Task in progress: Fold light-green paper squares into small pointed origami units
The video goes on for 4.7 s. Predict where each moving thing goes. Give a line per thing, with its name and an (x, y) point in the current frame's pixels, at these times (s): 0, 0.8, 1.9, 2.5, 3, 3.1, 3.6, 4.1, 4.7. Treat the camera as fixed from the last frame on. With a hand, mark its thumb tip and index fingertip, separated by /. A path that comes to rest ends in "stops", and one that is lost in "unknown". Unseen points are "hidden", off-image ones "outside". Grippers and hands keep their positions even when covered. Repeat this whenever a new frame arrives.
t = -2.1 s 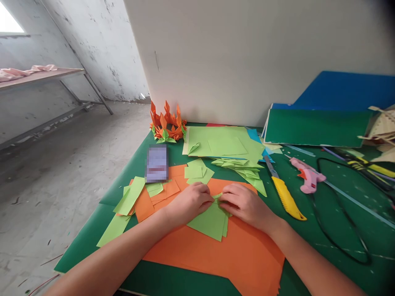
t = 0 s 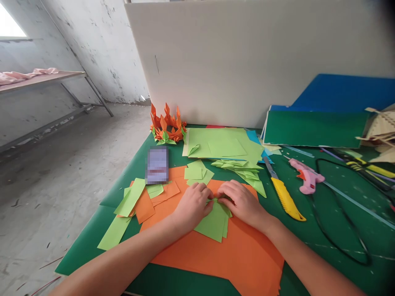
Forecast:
left hand: (211, 200)/(211, 201) (221, 197)/(216, 197) (217, 188)/(214, 195) (219, 190)/(215, 196) (220, 195)/(212, 203) (219, 194)/(212, 203) (219, 191)/(214, 201) (219, 193)/(210, 197) (215, 195)/(219, 198)
right hand: (220, 196)/(220, 201) (223, 198)/(228, 205) (220, 200)/(229, 208) (219, 201)/(228, 209) (220, 203)/(227, 211) (220, 204)/(228, 212) (217, 202)/(225, 211) (221, 194)/(220, 205) (217, 197)/(221, 206)

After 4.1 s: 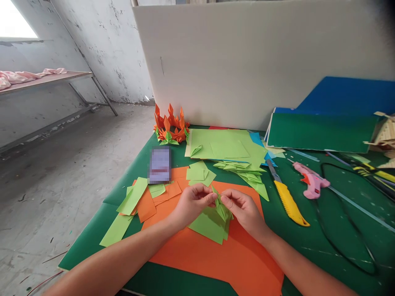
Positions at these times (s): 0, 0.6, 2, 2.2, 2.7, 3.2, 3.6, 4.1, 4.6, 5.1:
small pointed light-green origami unit: (219, 203) (216, 202) (218, 199) (219, 199) (218, 196) (222, 191) (226, 198) (209, 167) (206, 150) (206, 151)
left hand: (221, 194)/(212, 198) (217, 196)/(221, 199) (217, 207)/(229, 197) (221, 209)/(227, 194) (221, 204)/(224, 187) (212, 192)/(215, 194) (218, 204)/(217, 212) (203, 178)/(204, 177) (200, 151)/(203, 151) (203, 160)/(208, 158)
right hand: (223, 196)/(222, 207) (219, 199)/(223, 208) (218, 201)/(225, 208) (218, 199)/(225, 206) (220, 197)/(224, 204) (225, 196)/(219, 191) (227, 192)/(224, 205) (215, 212)/(211, 202) (209, 228)/(202, 211) (208, 233)/(200, 212)

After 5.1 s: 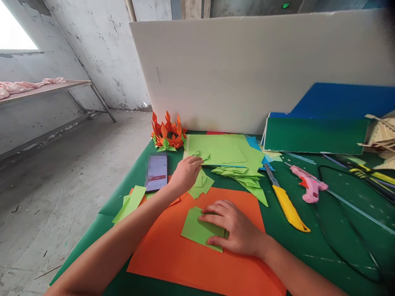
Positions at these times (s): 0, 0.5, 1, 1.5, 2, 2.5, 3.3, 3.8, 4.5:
light-green paper sheet: (204, 228) (206, 223) (214, 213) (212, 200) (214, 198) (216, 201) (216, 204) (217, 209) (219, 205)
left hand: (201, 167)/(206, 164) (212, 201)/(213, 194) (213, 203)/(212, 197) (209, 195)/(204, 186) (209, 194)/(209, 194) (214, 204)/(208, 205) (215, 206)/(218, 198) (216, 205)/(216, 206) (218, 203)/(213, 203)
right hand: (207, 243)/(199, 220) (218, 213)/(212, 206) (223, 202)/(226, 188) (220, 208)/(219, 202) (221, 206)/(216, 201) (223, 201)/(227, 204) (227, 197)/(227, 200) (223, 200)/(225, 204) (220, 207)/(218, 209)

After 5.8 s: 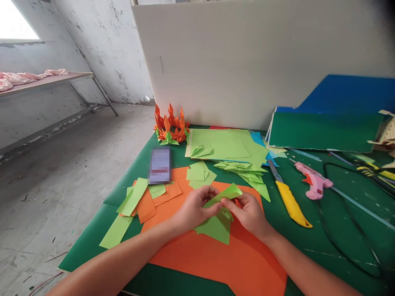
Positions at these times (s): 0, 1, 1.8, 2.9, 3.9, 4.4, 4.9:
light-green paper sheet: (223, 197) (227, 198) (226, 199) (224, 197) (216, 186) (220, 194) (223, 191)
left hand: (223, 205)/(220, 199) (223, 204)/(216, 196) (222, 202)/(214, 207) (222, 201)/(212, 207) (216, 193)/(208, 199) (217, 200)/(210, 205) (220, 198)/(208, 202)
right hand: (223, 198)/(221, 203) (226, 199)/(226, 201) (223, 202)/(223, 204) (223, 201)/(225, 205) (239, 183)/(237, 187) (226, 195)/(230, 203) (229, 193)/(231, 198)

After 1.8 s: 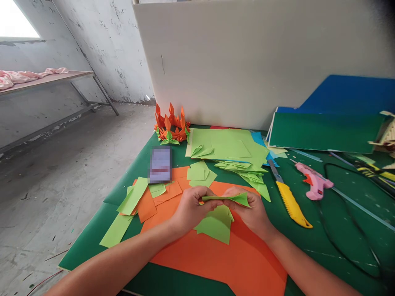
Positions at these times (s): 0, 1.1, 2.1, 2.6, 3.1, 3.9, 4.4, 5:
light-green paper sheet: (226, 199) (225, 196) (217, 186) (220, 194) (223, 191) (223, 189) (223, 192) (216, 191)
left hand: (222, 202)/(214, 207) (222, 200)/(213, 207) (216, 193)/(208, 199) (217, 199)/(210, 205) (220, 198)/(208, 201) (215, 195)/(205, 200) (207, 178)/(207, 191) (206, 198)/(212, 197)
right hand: (224, 202)/(224, 204) (223, 200)/(225, 205) (239, 183)/(238, 187) (226, 195)/(231, 203) (229, 192)/(232, 198) (229, 191)/(233, 196) (228, 192)/(228, 181) (223, 197)/(216, 186)

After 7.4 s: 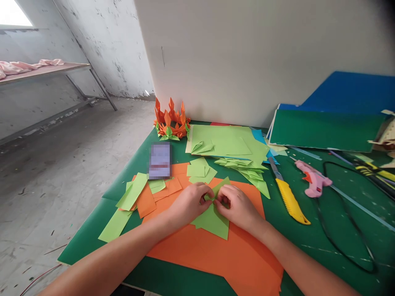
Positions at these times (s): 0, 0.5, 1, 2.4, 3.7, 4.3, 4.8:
light-green paper sheet: (214, 193) (214, 195) (212, 197) (221, 197) (224, 212) stops
left hand: (205, 202)/(213, 201) (205, 205)/(207, 210) (195, 220)/(209, 209) (203, 209)/(206, 211) (200, 208)/(208, 217) (199, 209)/(207, 217) (201, 210)/(215, 210)
right hand: (220, 200)/(225, 205) (220, 200)/(225, 204) (220, 200)/(226, 204) (228, 193)/(220, 187) (220, 195)/(215, 198) (221, 199)/(217, 204) (223, 200)/(216, 203)

